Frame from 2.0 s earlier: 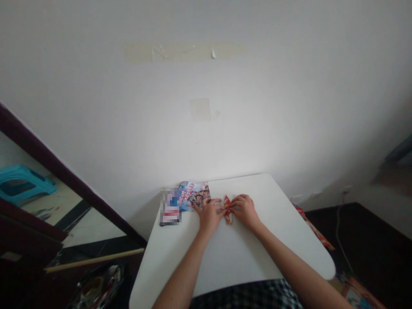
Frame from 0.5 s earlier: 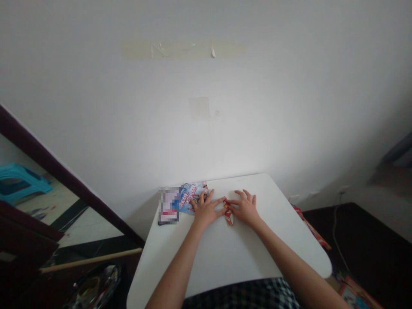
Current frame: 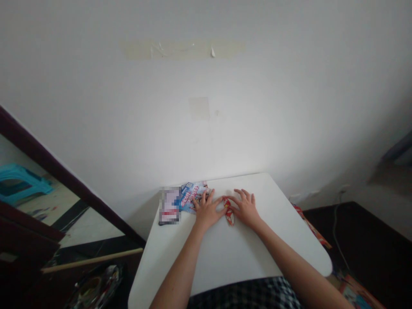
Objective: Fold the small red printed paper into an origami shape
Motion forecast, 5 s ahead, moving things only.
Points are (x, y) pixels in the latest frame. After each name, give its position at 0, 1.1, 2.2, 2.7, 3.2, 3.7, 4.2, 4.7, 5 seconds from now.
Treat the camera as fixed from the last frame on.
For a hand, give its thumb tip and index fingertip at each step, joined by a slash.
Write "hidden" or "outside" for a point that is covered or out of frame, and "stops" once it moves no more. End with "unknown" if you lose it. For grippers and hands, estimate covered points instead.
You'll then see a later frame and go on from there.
left hand: (226, 210)/(225, 198) (223, 206)/(224, 206) (223, 208)/(222, 205) (223, 208)/(222, 205) (223, 207)/(224, 201) (223, 208)/(223, 202) (224, 208)/(225, 202) (224, 208)/(224, 207) (225, 208)/(223, 207)
right hand: (231, 207)/(227, 198) (231, 210)/(227, 208) (231, 216)/(228, 208) (234, 218)/(228, 209) (229, 213)/(228, 213) (232, 218)/(236, 222) (234, 208)/(232, 210) (230, 211)/(231, 211) (228, 205)/(230, 204)

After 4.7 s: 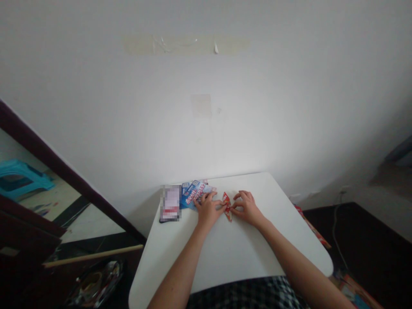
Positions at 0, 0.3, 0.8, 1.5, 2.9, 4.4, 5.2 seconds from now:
left hand: (225, 206)/(224, 205) (225, 206)/(224, 205) (226, 210)/(224, 202) (224, 208)/(224, 204) (226, 206)/(224, 201) (226, 209)/(225, 201) (228, 214)/(224, 200)
right hand: (231, 209)/(231, 210) (228, 204)/(230, 202) (231, 203)/(231, 202) (232, 206)/(230, 205) (230, 205)/(229, 202) (231, 208)/(228, 201) (231, 218)/(229, 201)

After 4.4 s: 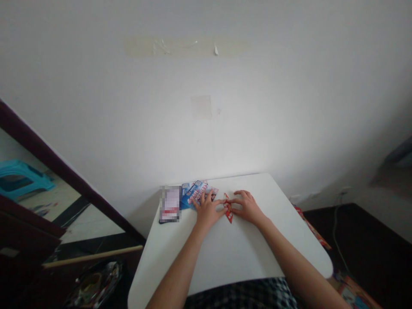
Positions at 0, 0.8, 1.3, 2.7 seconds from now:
right hand: (230, 209)/(228, 202) (231, 219)/(229, 202) (232, 217)/(230, 201) (232, 206)/(229, 207)

